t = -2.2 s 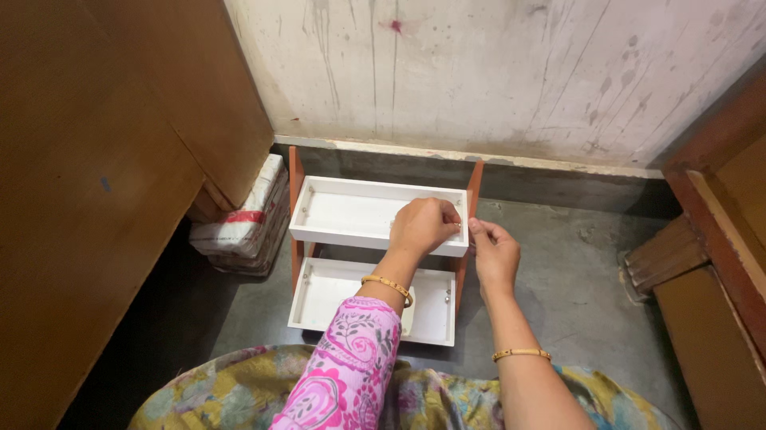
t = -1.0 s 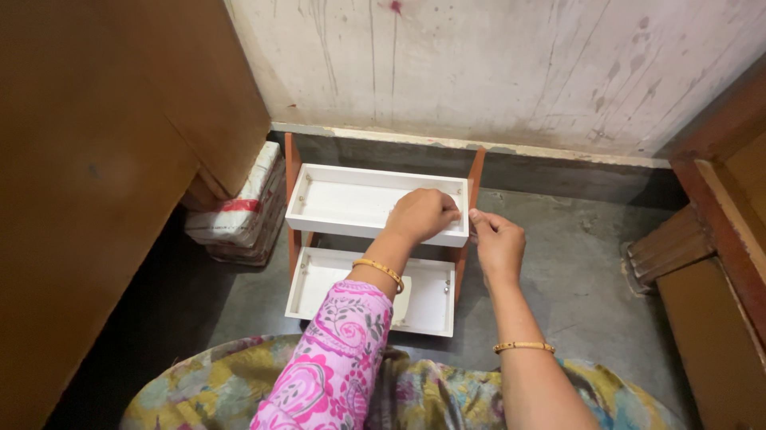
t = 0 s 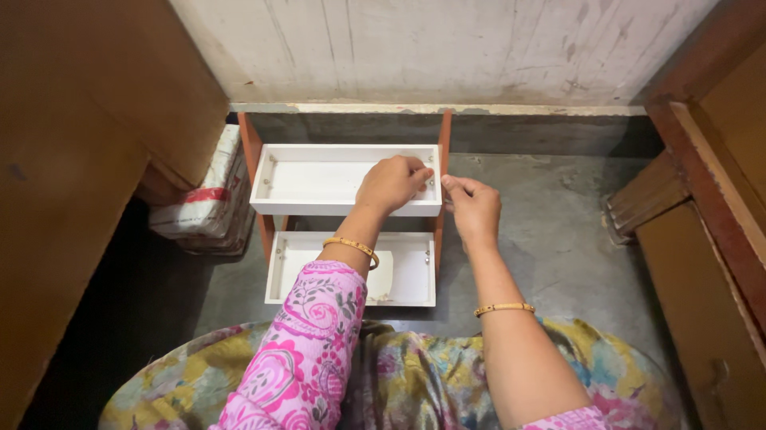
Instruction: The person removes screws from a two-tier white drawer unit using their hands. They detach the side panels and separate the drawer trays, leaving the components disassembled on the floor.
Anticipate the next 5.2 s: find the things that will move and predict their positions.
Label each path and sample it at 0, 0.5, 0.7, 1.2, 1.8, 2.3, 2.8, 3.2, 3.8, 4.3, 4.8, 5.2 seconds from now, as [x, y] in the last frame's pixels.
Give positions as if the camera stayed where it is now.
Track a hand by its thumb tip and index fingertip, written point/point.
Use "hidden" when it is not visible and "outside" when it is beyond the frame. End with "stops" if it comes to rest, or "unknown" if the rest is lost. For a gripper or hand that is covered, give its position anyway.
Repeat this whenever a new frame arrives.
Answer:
left hand: [429, 172]/[426, 178] [430, 178]/[423, 187] [431, 186]/[426, 175] [422, 173]/[419, 171] [426, 182]/[425, 173] [427, 174]/[423, 168] [428, 185]/[426, 181] [424, 172]/[424, 163] [426, 167]/[429, 166] [429, 185]/[424, 182] [428, 191]/[424, 181] [429, 181]/[424, 184]

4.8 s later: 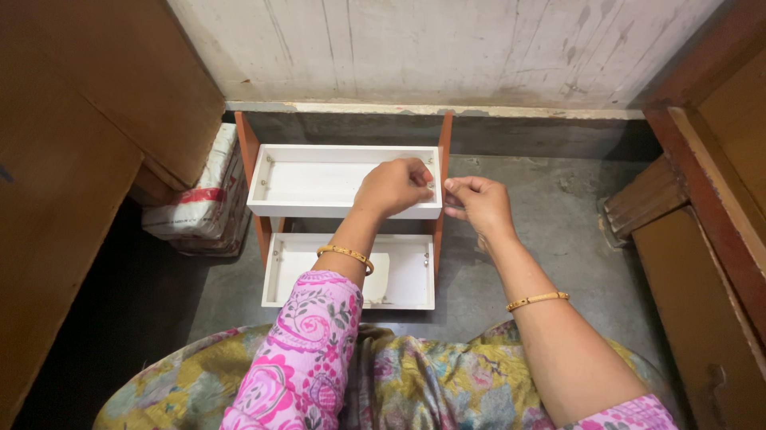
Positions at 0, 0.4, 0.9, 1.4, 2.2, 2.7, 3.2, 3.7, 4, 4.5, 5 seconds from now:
small silver cap nut: [431, 186] [432, 186] [430, 187] [430, 185] [431, 185] [431, 187] [421, 173] [475, 176] [472, 197] [466, 227] [461, 252]
left hand: [428, 194]/[424, 184] [429, 184]/[424, 187] [426, 194]/[423, 183] [428, 178]/[424, 171] [429, 181]/[423, 173] [429, 189]/[425, 186] [421, 170]/[415, 173] [472, 179]/[465, 179] [460, 210]/[458, 211] [426, 235]/[426, 198] [445, 214]/[421, 192]
right hand: [449, 181]/[445, 185] [449, 181]/[445, 186] [449, 182]/[445, 185] [448, 182]/[444, 185] [449, 181]/[444, 185] [448, 181]/[445, 184] [456, 180]/[452, 177] [484, 173]/[471, 177] [474, 214]/[469, 212] [470, 250]/[466, 258] [464, 186]/[458, 184]

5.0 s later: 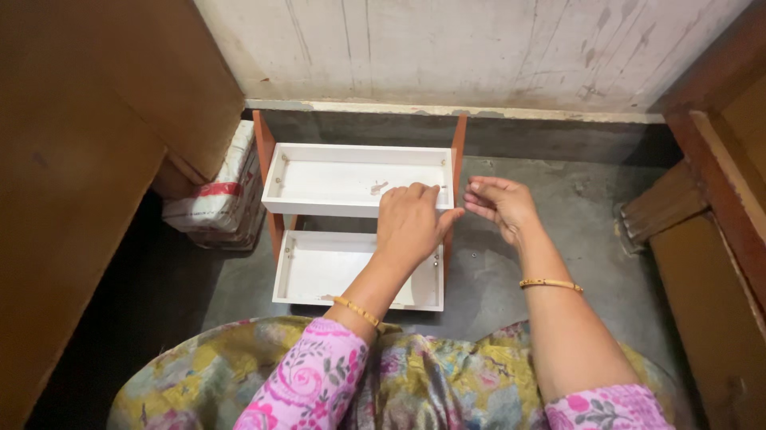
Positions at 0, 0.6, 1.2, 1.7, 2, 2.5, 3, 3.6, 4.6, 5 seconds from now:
small metal screw: [444, 188] [454, 191] [452, 196] [455, 197] [455, 196] [454, 194] [454, 196] [465, 214] [497, 259] [510, 277]
right hand: [479, 187]/[473, 184] [462, 186]/[458, 183] [461, 190]/[458, 186] [461, 188]/[458, 186] [459, 187]/[457, 185] [458, 184]/[453, 190] [466, 186]/[461, 184] [471, 216]/[466, 213] [568, 337]/[608, 317] [537, 280]/[535, 256]

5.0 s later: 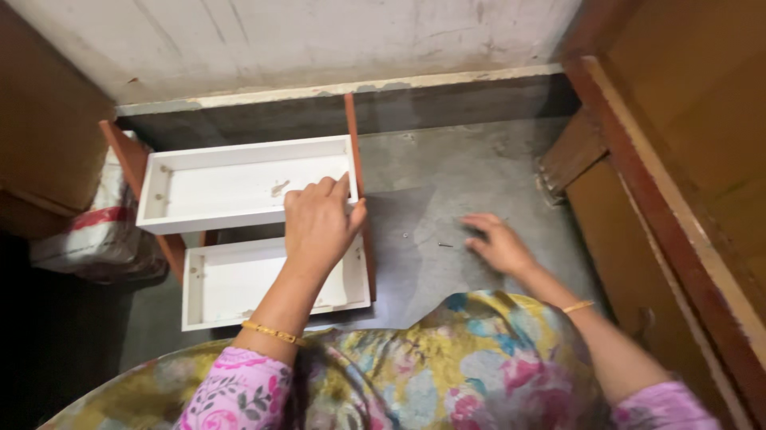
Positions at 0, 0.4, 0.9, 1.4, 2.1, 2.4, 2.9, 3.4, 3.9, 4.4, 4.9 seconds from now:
small metal screw: [445, 245] [444, 243] [444, 279] [413, 271] [404, 254] stops
left hand: [362, 204]/[348, 180] [361, 205]/[346, 174] [362, 202]/[346, 174] [362, 202]/[345, 172] [371, 208]/[352, 184] [338, 155]/[341, 155] [349, 152]/[350, 165] [346, 151]/[350, 159] [339, 154]/[345, 167] [334, 155]/[342, 164] [347, 155]/[349, 162]
right hand: [470, 242]/[465, 219] [456, 268]/[448, 244] [450, 261]/[451, 256] [424, 286]/[421, 276] [402, 142]/[395, 146] [374, 149]/[368, 146] [377, 153]/[372, 152] stops

